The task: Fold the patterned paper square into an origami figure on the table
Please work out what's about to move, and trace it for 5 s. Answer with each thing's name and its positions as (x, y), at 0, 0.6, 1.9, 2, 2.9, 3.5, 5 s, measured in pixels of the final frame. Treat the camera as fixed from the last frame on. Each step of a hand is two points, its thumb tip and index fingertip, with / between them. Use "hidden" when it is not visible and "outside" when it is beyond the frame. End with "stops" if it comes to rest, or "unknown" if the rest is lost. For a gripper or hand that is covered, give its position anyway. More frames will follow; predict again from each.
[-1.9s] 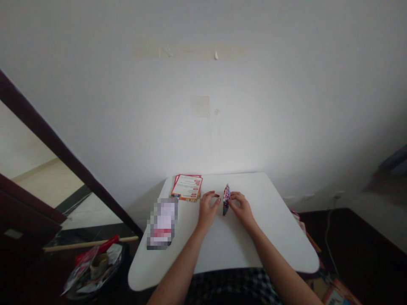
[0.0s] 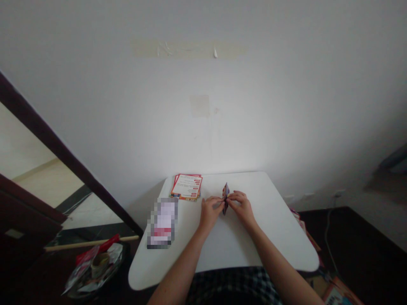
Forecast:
folded patterned origami paper: (226, 198) (225, 198) (224, 203) (224, 204) (223, 209) stops
left hand: (224, 203)/(226, 201) (221, 202)/(223, 199) (223, 200)/(224, 200) (223, 201)/(224, 201) (220, 206)/(221, 204) (221, 208)/(222, 205) (224, 209)/(221, 194)

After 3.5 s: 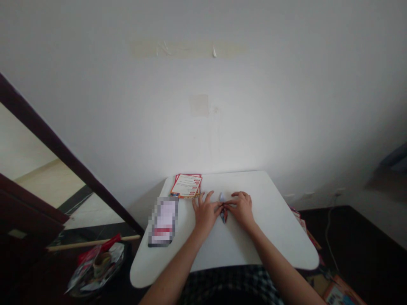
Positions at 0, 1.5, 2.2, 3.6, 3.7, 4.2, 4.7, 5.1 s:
left hand: (221, 207)/(222, 205) (225, 208)/(221, 194) (220, 204)/(217, 198) (224, 210)/(224, 204) (224, 210)/(225, 202) (224, 207)/(224, 200) (224, 208)/(223, 197) (224, 207)/(223, 196)

